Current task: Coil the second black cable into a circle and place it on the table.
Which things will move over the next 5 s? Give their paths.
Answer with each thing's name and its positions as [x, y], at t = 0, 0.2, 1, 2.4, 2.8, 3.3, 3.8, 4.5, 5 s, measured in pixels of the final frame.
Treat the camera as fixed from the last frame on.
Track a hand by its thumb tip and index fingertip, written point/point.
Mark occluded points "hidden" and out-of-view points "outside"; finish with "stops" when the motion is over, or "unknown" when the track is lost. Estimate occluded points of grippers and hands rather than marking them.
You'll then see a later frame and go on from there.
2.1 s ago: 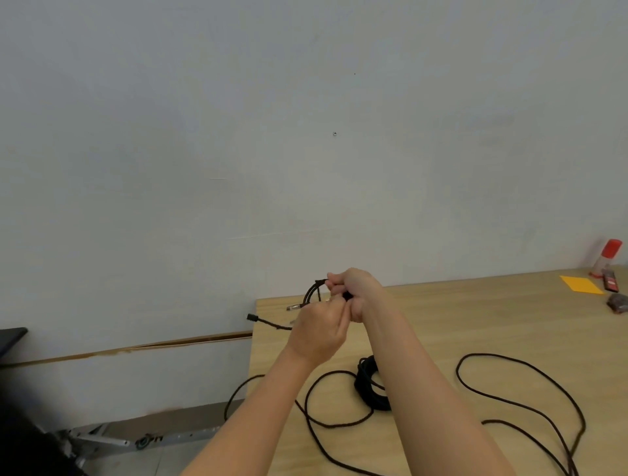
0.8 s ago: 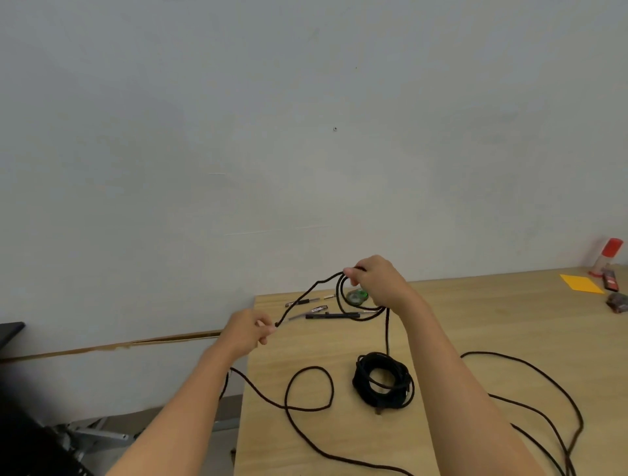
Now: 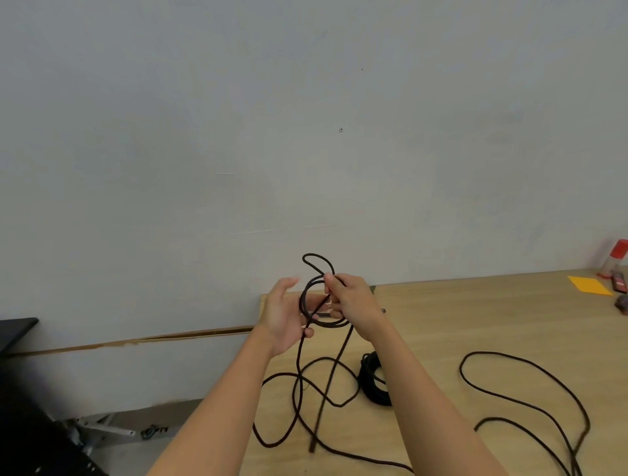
long black USB cable: [320, 299] [320, 299] [325, 299] [316, 286] [307, 280] [326, 331] [318, 301] [316, 310] [287, 278]
left hand: [308, 285]/[332, 301] [321, 301]/[317, 304] [313, 300]/[325, 296] [305, 272]/[305, 281] [284, 261]/[289, 270] [311, 306]/[316, 316] [305, 267]/[307, 288] [328, 269]/[321, 288] [274, 253]/[273, 265]
right hand: [325, 274]/[327, 294] [327, 272]/[325, 291] [330, 272]/[320, 291] [336, 256]/[327, 286] [327, 278]/[331, 303] [313, 312]/[311, 311] [319, 271]/[310, 291] [325, 266]/[308, 289] [294, 310]/[296, 336]

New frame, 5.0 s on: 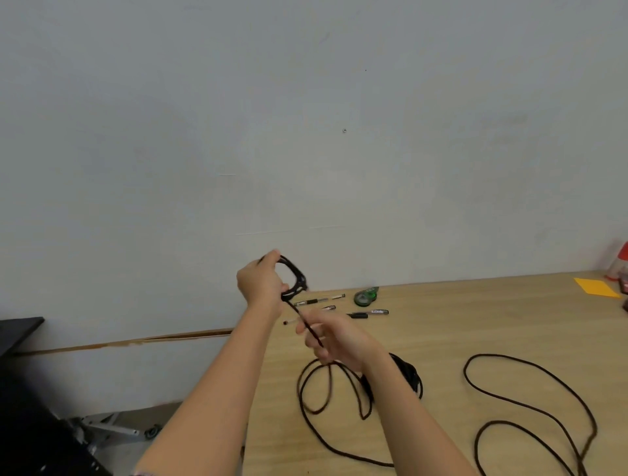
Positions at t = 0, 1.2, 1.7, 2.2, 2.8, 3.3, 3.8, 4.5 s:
long black USB cable: [290, 279] [281, 289] [303, 321] [312, 323] [340, 284] [363, 279] [324, 324] [325, 311]
left hand: [278, 254]/[276, 266] [265, 265]/[266, 278] [307, 298]/[297, 302] [295, 281]/[305, 291] [326, 314]/[332, 332] [307, 328]/[315, 333] [312, 297]/[322, 309] [315, 283]/[328, 300]
right hand: [298, 311]/[300, 337] [337, 333]/[337, 337] [334, 274]/[343, 271] [295, 275]/[302, 309] [356, 250]/[354, 278] [383, 249]/[366, 268] [310, 282]/[325, 313] [323, 267]/[328, 299]

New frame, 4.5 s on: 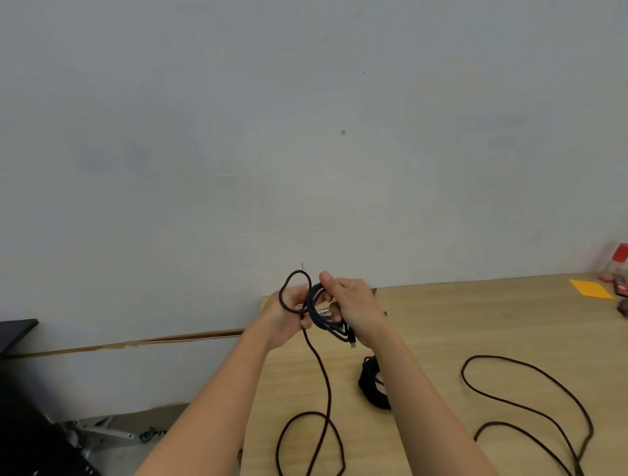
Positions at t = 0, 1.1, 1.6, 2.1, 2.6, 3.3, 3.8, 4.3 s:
long black USB cable: [324, 312] [333, 288] [358, 278] [327, 282] [321, 304] stops
left hand: [314, 284]/[327, 301] [308, 290]/[318, 305] [317, 295]/[319, 304] [325, 304]/[327, 310] [313, 268]/[334, 274] [316, 272]/[317, 267] [311, 266]/[318, 277] [318, 265]/[316, 288]
right hand: [321, 268]/[327, 301] [350, 252]/[339, 277] [384, 255]/[366, 272] [346, 253]/[340, 273] [323, 259]/[327, 294] [326, 267]/[323, 283] [327, 272]/[312, 291] [335, 283]/[325, 274]

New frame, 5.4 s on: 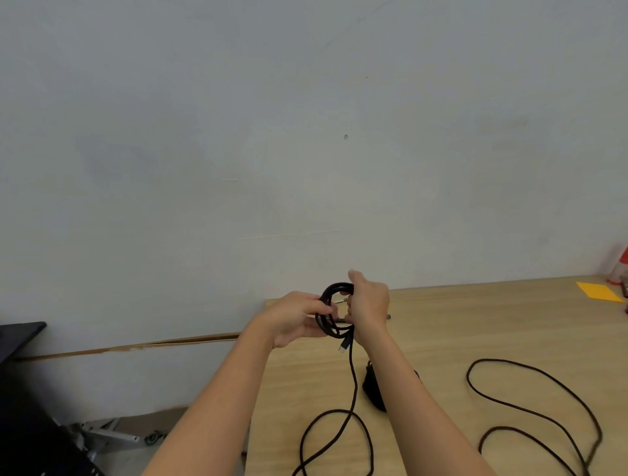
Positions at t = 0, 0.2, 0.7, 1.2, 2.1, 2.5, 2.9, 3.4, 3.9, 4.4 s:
long black USB cable: [337, 310] [335, 310] [329, 304] [315, 300] [311, 326] [304, 320] [307, 307] [302, 299] [280, 280] [319, 339]
left hand: [335, 309]/[340, 311] [324, 289]/[330, 310] [320, 280]/[325, 291] [310, 267]/[303, 287] [310, 310]/[325, 305] [285, 299]/[289, 305] [310, 309]/[313, 302] [293, 271]/[290, 282] [267, 259]/[280, 277] [320, 298]/[316, 317]
right hand: [351, 275]/[349, 294] [356, 275]/[351, 301] [343, 266]/[330, 291] [328, 266]/[325, 299] [319, 303]/[307, 307] [300, 305]/[320, 321] [313, 291]/[312, 302] [311, 280]/[317, 306] [322, 333]/[320, 337] [301, 322]/[310, 318]

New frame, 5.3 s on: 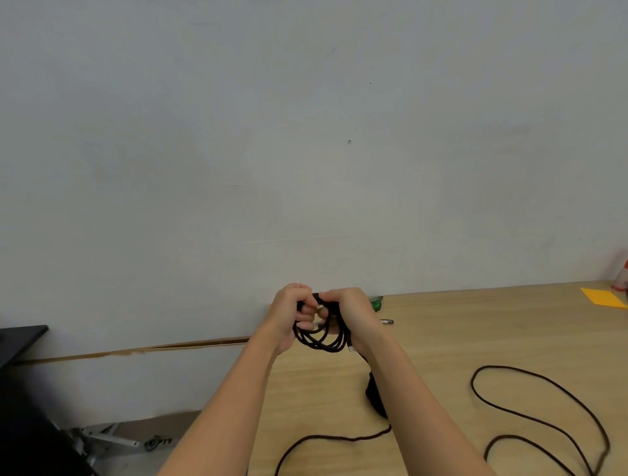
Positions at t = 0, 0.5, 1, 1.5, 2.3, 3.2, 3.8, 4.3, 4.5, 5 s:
long black USB cable: [322, 326] [322, 314] [334, 297] [364, 305] [321, 312] [328, 309] [307, 290] [278, 288] [301, 332] [315, 312]
left hand: [312, 305]/[307, 295] [312, 268]/[309, 289] [293, 273]/[338, 292] [296, 316]/[301, 322] [325, 267]/[335, 289] [325, 267]/[333, 285] [295, 262]/[282, 280] [283, 267]/[291, 292] [310, 298]/[308, 323] [310, 274]/[304, 296]
right hand: [320, 298]/[313, 305] [323, 282]/[314, 296] [337, 252]/[341, 273] [369, 255]/[379, 285] [327, 261]/[320, 295] [346, 261]/[336, 298] [325, 271]/[314, 307] [305, 323]/[315, 330] [305, 299]/[305, 299] [322, 261]/[301, 298]

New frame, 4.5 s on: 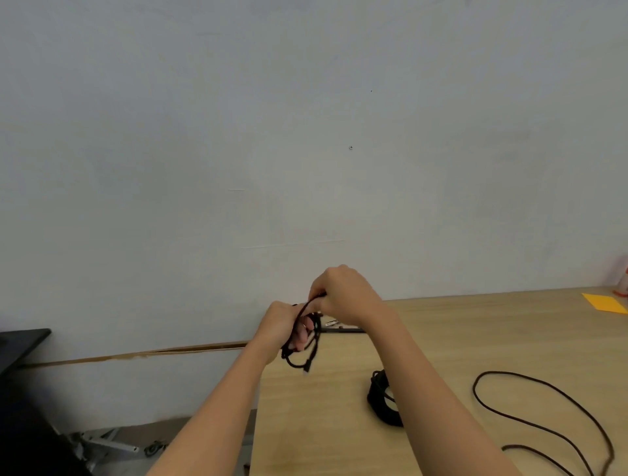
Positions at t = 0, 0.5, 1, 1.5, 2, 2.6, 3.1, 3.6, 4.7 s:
long black USB cable: [302, 337] [317, 317] [323, 318] [321, 323] [349, 268] [324, 320] [321, 332] [292, 296] [313, 329]
left hand: [311, 302]/[310, 327] [312, 278]/[306, 300] [322, 271]/[327, 299] [314, 276]/[321, 301] [340, 348]/[341, 369] [324, 276]/[343, 297] [330, 273]/[319, 305] [279, 267]/[279, 282] [307, 278]/[312, 318]
right hand: [307, 303]/[307, 303] [324, 266]/[303, 303] [330, 267]/[331, 304] [318, 279]/[322, 304] [369, 243]/[364, 260] [320, 274]/[323, 309] [330, 272]/[335, 306] [322, 313]/[326, 336] [305, 291]/[328, 292]

